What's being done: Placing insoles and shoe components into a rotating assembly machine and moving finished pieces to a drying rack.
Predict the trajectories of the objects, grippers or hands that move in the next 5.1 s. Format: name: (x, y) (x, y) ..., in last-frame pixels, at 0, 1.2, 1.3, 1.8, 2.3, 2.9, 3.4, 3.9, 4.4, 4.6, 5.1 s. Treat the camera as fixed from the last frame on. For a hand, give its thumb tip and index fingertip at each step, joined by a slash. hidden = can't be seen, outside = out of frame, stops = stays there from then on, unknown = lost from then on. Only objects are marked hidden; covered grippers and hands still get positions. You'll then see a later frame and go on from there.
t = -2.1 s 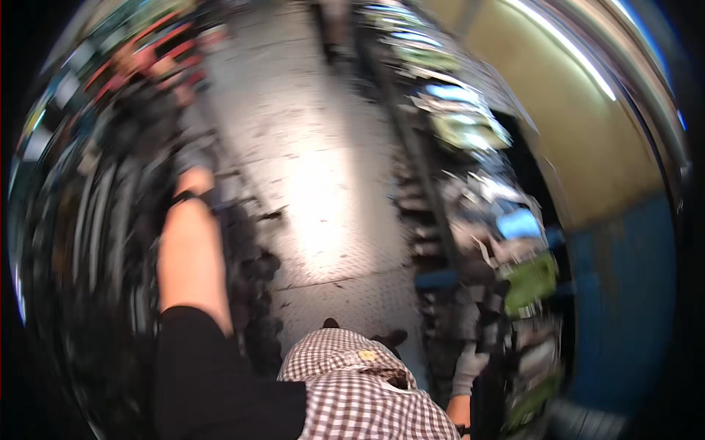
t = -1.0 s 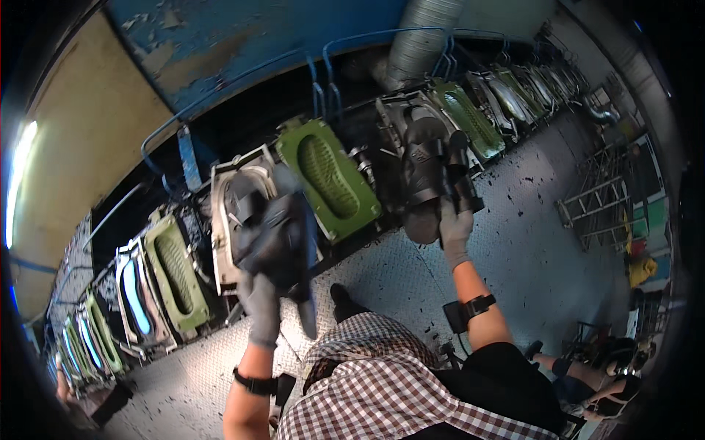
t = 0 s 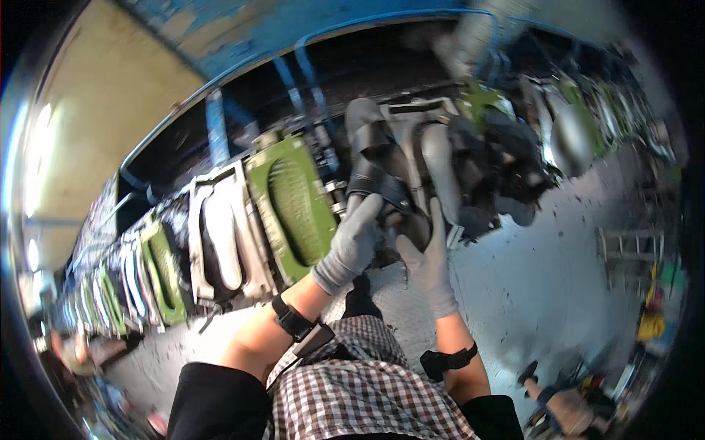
black sandal upper with blue insole: (382, 176) (238, 234) (244, 249) (241, 250) (243, 235) (227, 232) stops
black sandal upper with blue insole: (471, 176) hidden hidden hidden hidden (486, 172) (510, 174) (471, 116) (448, 194) (446, 200) (447, 176)
hinged metal mold frame: (419, 159) (419, 159) (419, 159) (419, 159) (419, 159) (440, 180) (431, 174) stops
left hand: (373, 196)/(382, 183) (223, 238)/(236, 231) (233, 230)/(240, 225) (223, 229)/(226, 212) (230, 221)/(222, 216) (463, 278)/(471, 272) (437, 251)/(435, 241) (451, 185)/(443, 181) (453, 255)/(457, 237) (445, 179)/(433, 182) (446, 154)/(433, 152)
right hand: (407, 233)/(435, 200) (247, 283)/(241, 268) (249, 300)/(248, 282) (252, 256)/(263, 240) (253, 229)/(249, 208) (481, 215)/(499, 208) (524, 197)/(526, 186) (477, 155)/(474, 137) (468, 244)/(457, 229) (463, 195)/(464, 174) (460, 174)/(463, 150)

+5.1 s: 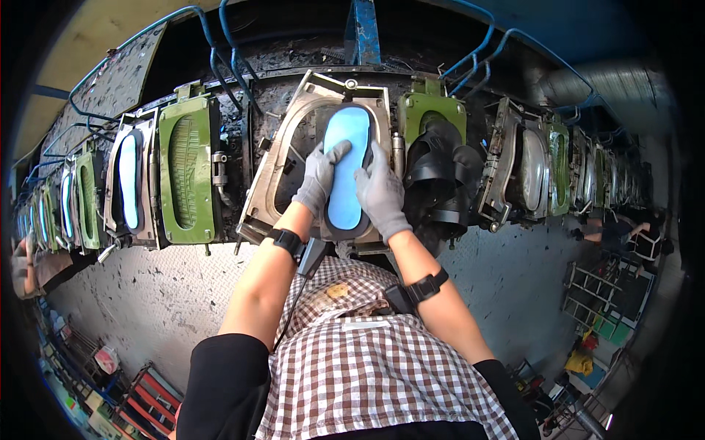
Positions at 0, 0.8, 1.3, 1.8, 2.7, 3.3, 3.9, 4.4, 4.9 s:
black sandal upper with blue insole: (430, 176) (474, 179) (559, 187) (577, 151) (519, 195) (535, 171) stops
black sandal upper with blue insole: (457, 196) (512, 211) (587, 181) (587, 181) (587, 181) (587, 181) (600, 181) (615, 192) (619, 170)
left hand: (350, 145)/(344, 138) (428, 168)/(432, 152) (535, 202)/(531, 179) (515, 154)/(510, 160) (520, 177)/(505, 163) (535, 152)/(512, 134) (586, 192)/(580, 174) (580, 228)/(570, 228) (586, 180)/(577, 175)
right hand: (361, 171)/(375, 146) (531, 222)/(538, 206) (547, 212)/(543, 203) (565, 166)/(569, 157) (513, 200)/(509, 189) (536, 174)/(538, 157) (586, 204)/(583, 198) (609, 205)/(607, 200) (608, 177)/(610, 171)

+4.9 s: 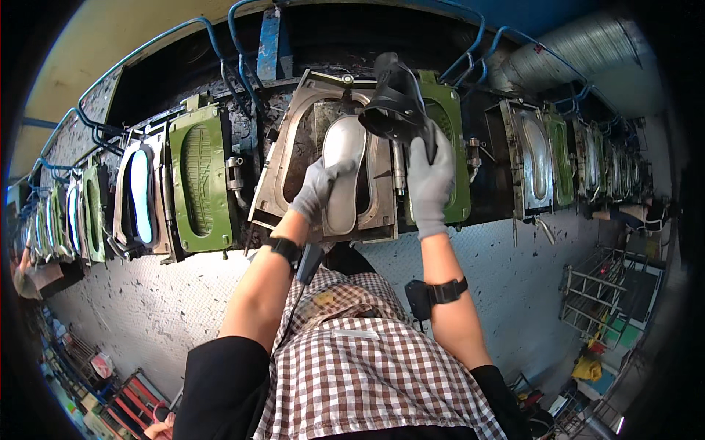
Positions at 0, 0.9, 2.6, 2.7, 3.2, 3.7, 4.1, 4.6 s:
black sandal upper with blue insole: (397, 104) (335, 186) (348, 167) (342, 167) (351, 155) (355, 141) (349, 157) (354, 160)
hinged metal mold frame: (327, 157) (327, 157) (327, 157) (327, 157) (327, 157) (327, 157) (323, 169) (351, 161)
left hand: (353, 164)/(350, 159) (333, 164)/(337, 160) (318, 133)/(327, 156) (338, 137)/(336, 136) (344, 124)/(330, 121) (360, 192)/(346, 166) (292, 255)/(300, 245) (340, 220)/(349, 195)
right hand: (417, 139)/(430, 122) (352, 187)/(365, 167) (364, 169)/(362, 142) (355, 169)/(351, 142) (366, 155)/(351, 131) (320, 146)/(321, 138) (324, 135)/(323, 128) (371, 217)/(359, 195)

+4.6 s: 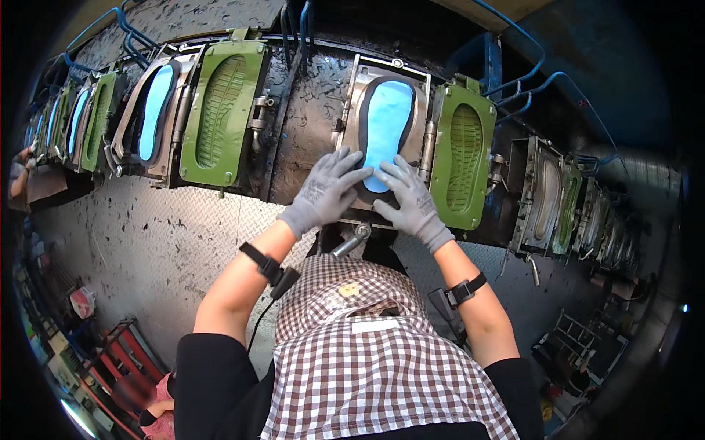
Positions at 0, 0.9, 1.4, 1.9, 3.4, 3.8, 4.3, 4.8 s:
left hand: (352, 191)/(369, 169) (369, 219)/(375, 219) (299, 170)/(293, 167) (328, 124)/(334, 140) (542, 360)/(543, 361) (543, 378)/(543, 382) outside outside
right hand: (382, 199)/(378, 172) (375, 194)/(365, 184) (390, 90)/(395, 72) (376, 99)/(384, 86) (483, 398)/(482, 398) (478, 423)/(474, 423) outside outside

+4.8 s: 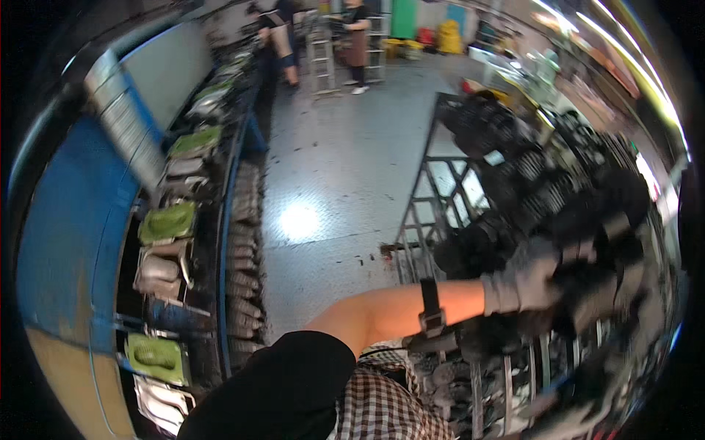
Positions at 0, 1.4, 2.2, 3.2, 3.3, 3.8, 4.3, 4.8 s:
pair of black sandal uppers: (589, 236) (293, 150) (403, 197) (390, 192) (389, 189) stops
pair of black sandal uppers: hidden (578, 221) (557, 279) (544, 260) (543, 247) (535, 237) stops
left hand: (571, 284)/(585, 258) (284, 156)/(290, 156) (394, 190)/(405, 183) (387, 191)/(399, 177) (387, 187)/(401, 174) (392, 183)/(402, 168) (394, 188)/(401, 171) (390, 186)/(399, 174)
right hand: (590, 372)/(605, 366) (542, 252)/(561, 253) (555, 308)/(567, 319) (538, 295)/(548, 303) (536, 282)/(551, 287) (532, 268)/(555, 267) stops

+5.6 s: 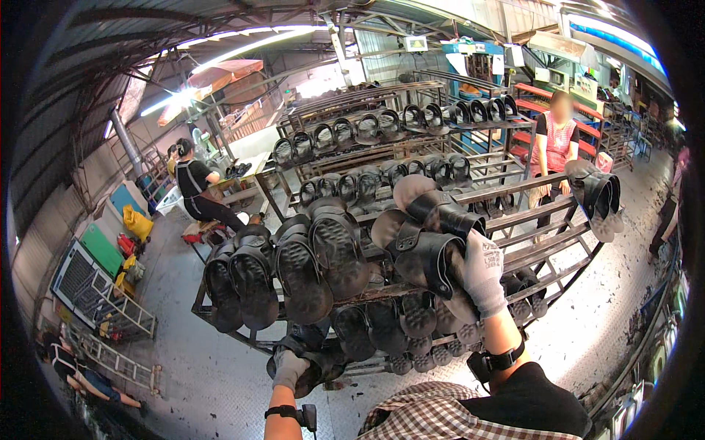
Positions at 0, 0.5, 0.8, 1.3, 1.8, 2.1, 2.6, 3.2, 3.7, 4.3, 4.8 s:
pair of black sandal uppers: (311, 360) (311, 359) (311, 358) (311, 359) (312, 357) (311, 358) (312, 358) (310, 355) (335, 400) outside outside
pair of black sandal uppers: (427, 240) (430, 239) (430, 238) (430, 239) (432, 237) (430, 238) (428, 238) (431, 244) (434, 228) (283, 397) outside
left hand: (311, 357)/(291, 347) (313, 355)/(295, 341) (314, 355)/(295, 341) (310, 359)/(296, 343) (314, 357)/(298, 342) (311, 358)/(297, 343) (313, 355)/(298, 342) (312, 351)/(301, 338) (327, 326)/(330, 314) outside outside
right hand: (452, 247)/(457, 230) (454, 248)/(459, 229) (454, 248)/(460, 230) (454, 246)/(457, 226) (456, 246)/(459, 226) (455, 248)/(458, 227) (454, 248)/(457, 225) (450, 251)/(453, 228) (459, 257)/(461, 230) (298, 391)/(291, 389) outside

